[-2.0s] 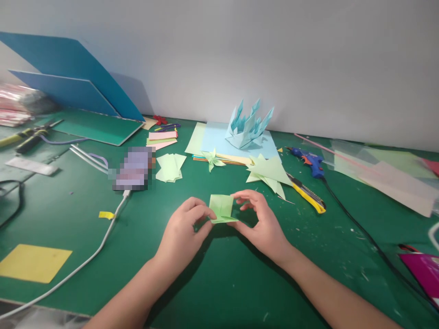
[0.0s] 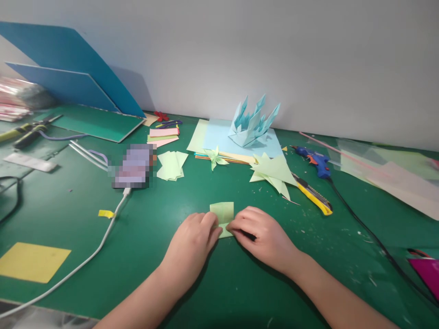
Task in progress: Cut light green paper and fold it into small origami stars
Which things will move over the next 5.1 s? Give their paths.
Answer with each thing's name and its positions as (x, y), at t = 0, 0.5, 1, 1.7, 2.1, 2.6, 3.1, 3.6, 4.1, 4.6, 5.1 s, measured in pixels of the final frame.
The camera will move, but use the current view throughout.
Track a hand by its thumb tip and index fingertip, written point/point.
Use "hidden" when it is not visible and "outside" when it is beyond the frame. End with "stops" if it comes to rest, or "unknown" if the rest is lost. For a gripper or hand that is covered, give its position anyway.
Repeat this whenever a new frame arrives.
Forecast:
left hand: (217, 226)/(215, 232) (214, 226)/(215, 229) (215, 224)/(218, 233) (214, 223)/(218, 232) (208, 221)/(216, 230) (207, 223)/(218, 231) (206, 233)/(220, 241) (201, 233)/(219, 242) (201, 237)/(218, 245) (199, 236)/(216, 245) (223, 238)/(217, 236)
right hand: (232, 227)/(226, 234) (232, 231)/(226, 234) (230, 233)/(226, 231) (228, 237)/(222, 238) (227, 235)/(220, 234) (228, 234)/(221, 232) (227, 235)/(220, 232) (228, 243)/(225, 242) (223, 248)/(215, 243) (241, 229)/(245, 242) (232, 229)/(230, 209)

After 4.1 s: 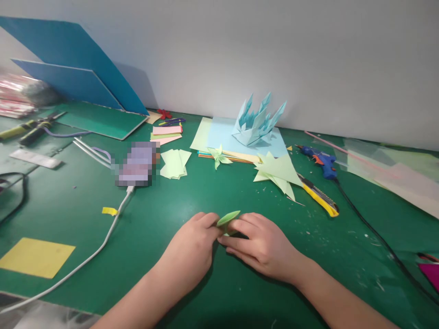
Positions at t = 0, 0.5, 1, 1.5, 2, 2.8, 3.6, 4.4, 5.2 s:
small light green folded paper: (227, 222) (228, 224) (227, 219) (229, 217) (221, 212) (226, 221) (233, 237) (230, 242) (229, 237)
left hand: (204, 236)/(221, 244) (202, 235)/(218, 244) (226, 237)/(220, 235) (224, 226)/(222, 233) (220, 219)/(214, 203) (227, 221)/(216, 219) (220, 223)/(220, 223) (221, 231)/(223, 237) (218, 230)/(218, 224)
right hand: (226, 248)/(218, 242) (244, 228)/(248, 242) (235, 228)/(233, 208) (233, 222)/(245, 224) (225, 213)/(228, 220) (231, 220)/(222, 218) (229, 230)/(221, 218) (229, 232)/(228, 225) (224, 235)/(225, 228)

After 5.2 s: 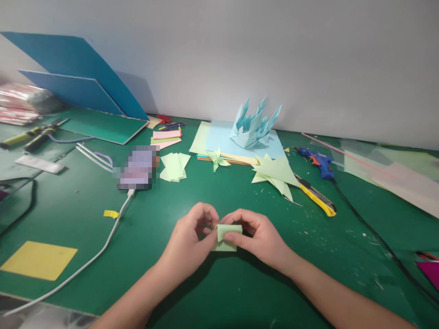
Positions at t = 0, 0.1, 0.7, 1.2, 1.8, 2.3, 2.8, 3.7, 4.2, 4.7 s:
small light green folded paper: (228, 238) (228, 239) (229, 235) (230, 233) (229, 233) (232, 236) (231, 235) (226, 239) (207, 211) (225, 232)
left hand: (217, 231)/(217, 226) (219, 231)/(215, 225) (223, 223)/(218, 231) (224, 225)/(220, 226) (219, 230)/(222, 220) (224, 233)/(223, 217) (224, 233)/(224, 222) (226, 233)/(213, 233) (209, 208)/(194, 213) (230, 229)/(217, 226)
right hand: (223, 235)/(224, 230) (223, 234)/(225, 231) (223, 229)/(231, 232) (227, 223)/(235, 232) (226, 228)/(227, 232) (225, 226)/(231, 238) (223, 228)/(234, 240) (227, 225)/(230, 236) (239, 212)/(242, 222) (224, 224)/(231, 238)

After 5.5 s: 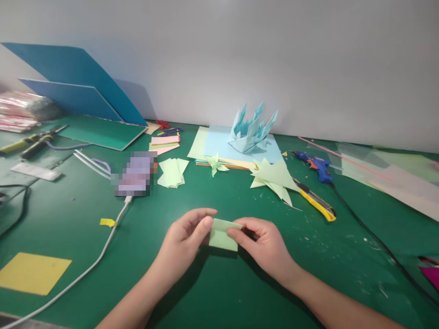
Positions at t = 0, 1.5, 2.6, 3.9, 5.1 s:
small light green folded paper: (224, 235) (225, 244) (222, 241) (227, 246) (222, 246)
left hand: (218, 221)/(218, 216) (230, 233)/(227, 245) (213, 233)/(213, 234) (219, 242)/(224, 232) (214, 238)/(217, 229)
right hand: (228, 228)/(228, 238) (216, 270)/(210, 222) (239, 239)/(224, 238) (233, 235)/(228, 235) (229, 237)/(225, 237)

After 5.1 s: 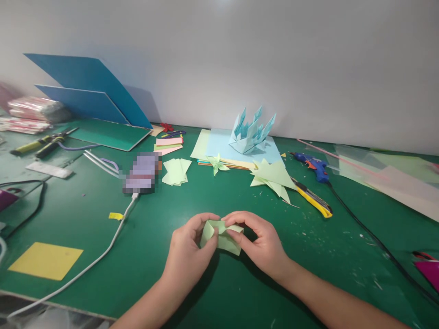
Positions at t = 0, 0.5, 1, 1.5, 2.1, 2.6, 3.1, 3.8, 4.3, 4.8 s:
right hand: (230, 228)/(226, 229) (232, 226)/(231, 228) (234, 229)/(232, 231) (234, 230)/(233, 233) (233, 239)/(230, 220) (236, 231)/(241, 219) (233, 234)/(238, 217) (234, 229)/(232, 225) (235, 231)/(234, 230) (235, 230)/(235, 231)

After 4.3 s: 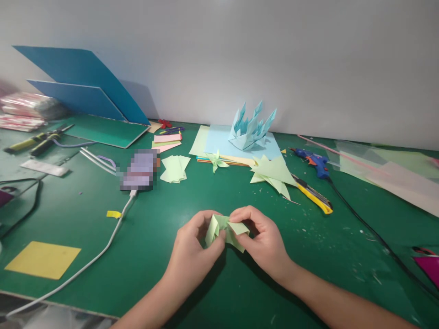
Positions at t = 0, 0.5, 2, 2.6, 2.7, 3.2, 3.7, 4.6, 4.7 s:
small light green folded paper: (226, 231) (226, 232) (212, 218) (212, 222) (212, 222) (214, 222) (214, 222) (215, 223) (209, 219)
left hand: (220, 232)/(223, 222) (219, 229)/(223, 225) (217, 213)/(203, 210) (219, 213)/(209, 215) (220, 213)/(210, 215) (222, 221)/(209, 216) (222, 221)/(211, 216) (219, 220)/(207, 215) (216, 217)/(205, 212)
right hand: (235, 228)/(233, 227) (234, 227)/(234, 229) (228, 227)/(226, 221) (233, 231)/(221, 235) (233, 231)/(221, 237) (230, 231)/(222, 235) (230, 232)/(221, 235) (222, 240)/(224, 236) (223, 246)/(224, 228)

